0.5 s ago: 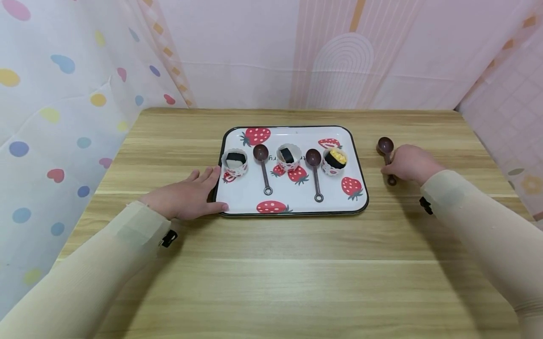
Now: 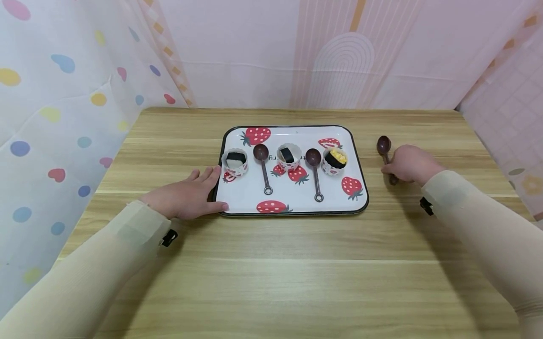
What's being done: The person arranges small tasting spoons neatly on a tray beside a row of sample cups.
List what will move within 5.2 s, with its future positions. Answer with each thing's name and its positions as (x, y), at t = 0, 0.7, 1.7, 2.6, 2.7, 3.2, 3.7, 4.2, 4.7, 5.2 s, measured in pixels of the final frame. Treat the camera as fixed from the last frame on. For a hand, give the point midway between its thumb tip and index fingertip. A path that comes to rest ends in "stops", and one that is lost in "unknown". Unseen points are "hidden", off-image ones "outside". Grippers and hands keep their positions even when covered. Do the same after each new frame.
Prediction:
brown plastic tasting spoon: (387, 158) (365, 149) (357, 156) (355, 158) (355, 158) (355, 159) (354, 160) (354, 160) stops
right hand: (374, 175) (352, 167) (345, 171) (343, 173) (343, 173) (342, 174) (341, 175) (341, 175) (339, 177) (339, 179)

